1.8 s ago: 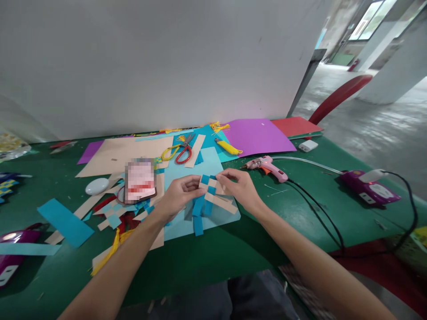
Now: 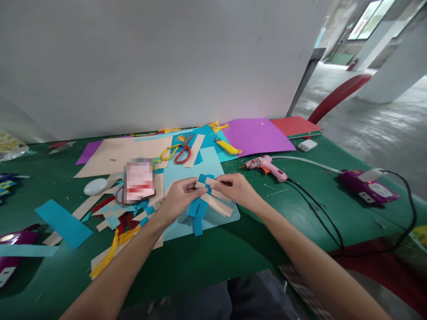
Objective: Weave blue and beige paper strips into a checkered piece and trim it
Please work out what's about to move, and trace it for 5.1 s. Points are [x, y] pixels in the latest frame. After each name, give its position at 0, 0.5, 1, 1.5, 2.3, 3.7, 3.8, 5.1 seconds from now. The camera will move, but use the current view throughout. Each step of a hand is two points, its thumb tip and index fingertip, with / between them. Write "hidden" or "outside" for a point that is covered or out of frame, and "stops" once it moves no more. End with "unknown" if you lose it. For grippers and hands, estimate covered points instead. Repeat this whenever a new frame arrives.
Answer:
woven blue and beige paper piece: [207, 192] [207, 191] [206, 191] [205, 185] [206, 183] [205, 175] stops
right hand: [213, 184]/[216, 193] [214, 182]/[208, 176] [215, 180]/[209, 173] [214, 188]/[219, 190] [216, 181]/[220, 187] [218, 185]/[220, 192] [218, 184]/[220, 191] [218, 182]/[220, 184]

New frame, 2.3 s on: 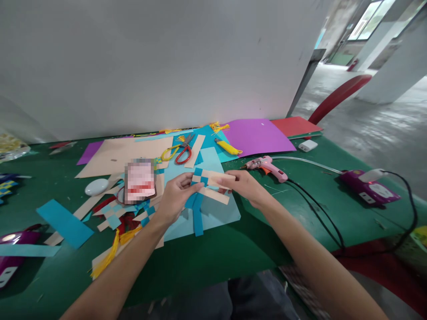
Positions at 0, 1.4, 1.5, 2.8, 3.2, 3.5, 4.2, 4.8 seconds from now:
woven blue and beige paper piece: [206, 183] [206, 175] [205, 174] [208, 174] [208, 176] [208, 176] [207, 188] [204, 185]
left hand: [204, 185]/[201, 177] [206, 184]/[200, 169] [203, 183]/[197, 168] [202, 179]/[205, 181] stops
right hand: [217, 182]/[220, 187] [219, 186]/[220, 193] [218, 185]/[221, 191] [219, 183]/[221, 184] [220, 178]/[224, 182] [221, 178]/[231, 187] [218, 187]/[225, 194] [216, 186]/[228, 192]

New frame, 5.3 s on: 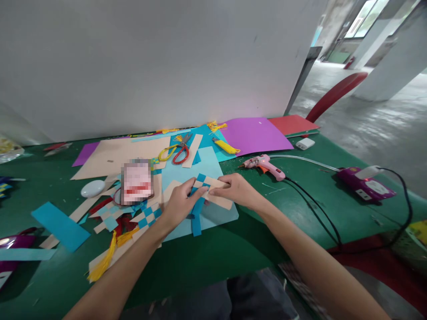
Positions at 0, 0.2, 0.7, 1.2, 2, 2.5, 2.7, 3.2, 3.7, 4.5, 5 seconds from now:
woven blue and beige paper piece: [206, 189] [207, 188] [206, 189] [201, 188] [207, 173] [204, 177] [203, 177] [201, 180] [202, 187] [203, 187] [201, 183]
left hand: [209, 189]/[199, 194] [211, 190]/[209, 192] [210, 191]/[211, 190] [192, 189]/[206, 185] [184, 171]/[188, 166] [203, 180]/[201, 191] [200, 178]/[202, 185] [204, 184]/[198, 189] [210, 189]/[207, 196] [209, 190]/[205, 195] [207, 187]/[205, 192]
right hand: [211, 192]/[228, 193] [215, 188]/[230, 190] [213, 190]/[228, 191] [225, 167]/[228, 197] [206, 185]/[208, 198] [201, 189]/[207, 201] [203, 185]/[210, 200] [207, 188]/[222, 206] [207, 186]/[209, 185] [211, 180]/[209, 181] [208, 185]/[210, 185]

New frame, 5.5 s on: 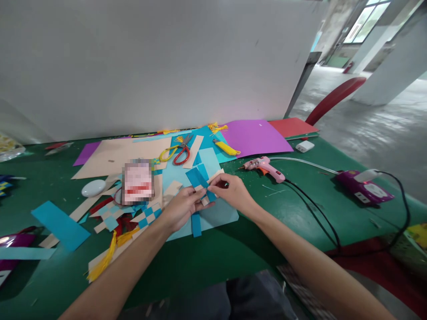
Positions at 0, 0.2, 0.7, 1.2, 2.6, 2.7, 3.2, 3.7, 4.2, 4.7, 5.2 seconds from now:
woven blue and beige paper piece: [203, 184] [201, 182] [200, 182] [198, 179] [198, 174] [198, 175] [198, 174] [199, 175] [199, 179] [202, 181] [208, 189]
left hand: [210, 189]/[205, 195] [207, 188]/[203, 193] [207, 191]/[206, 191] [201, 184]/[201, 184] [196, 181]/[195, 179] [196, 180]/[195, 179] [194, 181]/[196, 179] [194, 178]/[198, 175] [195, 180]/[195, 181] [203, 182]/[202, 186] [212, 191]/[209, 197]
right hand: [210, 188]/[212, 190] [212, 186]/[214, 188] [212, 188]/[205, 180] [210, 184]/[218, 193] [213, 180]/[219, 190] [213, 180]/[218, 191] [213, 179]/[219, 190] [211, 186]/[219, 198] [209, 192]/[218, 200] [209, 189]/[223, 202] [217, 176]/[222, 172]

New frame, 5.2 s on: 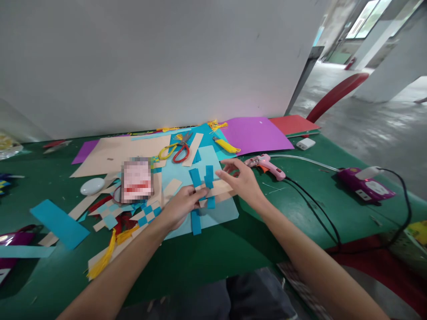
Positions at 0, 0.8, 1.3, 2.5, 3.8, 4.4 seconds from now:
woven blue and beige paper piece: [207, 188] [213, 199] [214, 199] [201, 185] [199, 176] [201, 177]
left hand: [211, 189]/[208, 195] [214, 197]/[205, 204] [219, 204]/[217, 208] [201, 176]/[200, 178] [211, 188]/[209, 184] [214, 192]/[211, 186]
right hand: [216, 174]/[221, 170] [212, 183]/[225, 191] [210, 183]/[223, 193] [215, 179]/[223, 185] [218, 172]/[217, 165] [214, 177]/[216, 176]

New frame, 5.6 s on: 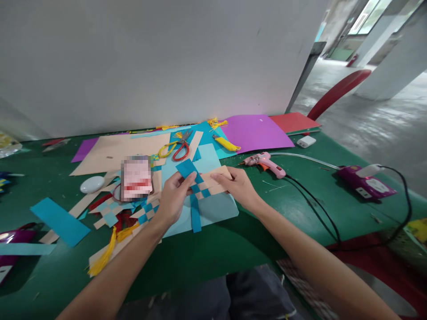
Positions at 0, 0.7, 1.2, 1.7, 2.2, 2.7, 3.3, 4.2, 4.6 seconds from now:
woven blue and beige paper piece: [200, 181] [204, 178] [201, 172] [187, 166] [185, 168] [185, 168] [181, 165] stops
blue paper strip: [195, 213] [195, 213] [195, 213] [193, 211] [192, 207] [199, 193] [210, 178] [209, 183] [215, 178]
left hand: [197, 173]/[196, 176] [203, 178]/[200, 182] [203, 180]/[201, 176] [192, 172]/[191, 169] [192, 170]/[191, 170] [190, 169]/[192, 167] [188, 167]/[188, 164] [184, 166]/[184, 165] [185, 167]/[184, 165]
right hand: [213, 174]/[220, 183] [217, 170]/[226, 180] [227, 160]/[226, 167] [182, 235]/[195, 212] [205, 212]/[197, 205] [205, 206]/[200, 197] [211, 176]/[209, 187] [210, 180]/[211, 193] [215, 174]/[216, 188]

